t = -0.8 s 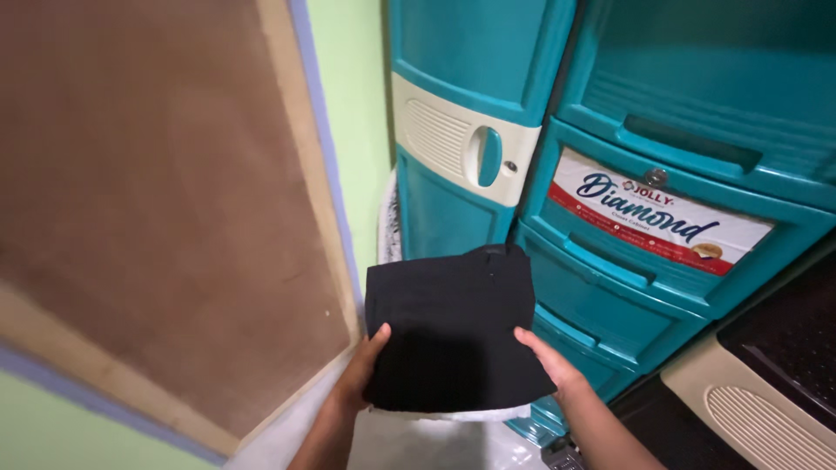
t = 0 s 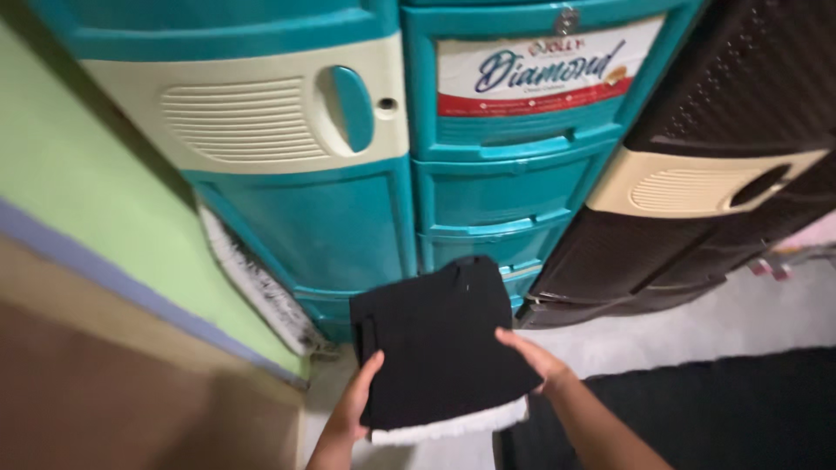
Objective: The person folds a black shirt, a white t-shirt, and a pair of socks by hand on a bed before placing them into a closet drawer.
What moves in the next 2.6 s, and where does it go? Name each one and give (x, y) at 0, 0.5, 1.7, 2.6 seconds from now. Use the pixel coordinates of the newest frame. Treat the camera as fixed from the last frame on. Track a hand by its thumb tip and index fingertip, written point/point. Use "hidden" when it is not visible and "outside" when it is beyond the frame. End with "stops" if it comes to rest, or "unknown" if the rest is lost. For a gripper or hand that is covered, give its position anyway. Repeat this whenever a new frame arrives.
stack of folded black and white clothes: (441, 350) (527, 388) (550, 409) (550, 409)
wide teal plastic drawer: (392, 313) (392, 313) (392, 313) (414, 315)
left hand: (378, 357)/(403, 355) (492, 383)/(494, 373) (429, 309)/(417, 303) (403, 317)/(409, 315)
right hand: (499, 333)/(480, 346) (579, 396)/(560, 397) (480, 322)/(479, 311) (444, 310)/(439, 313)

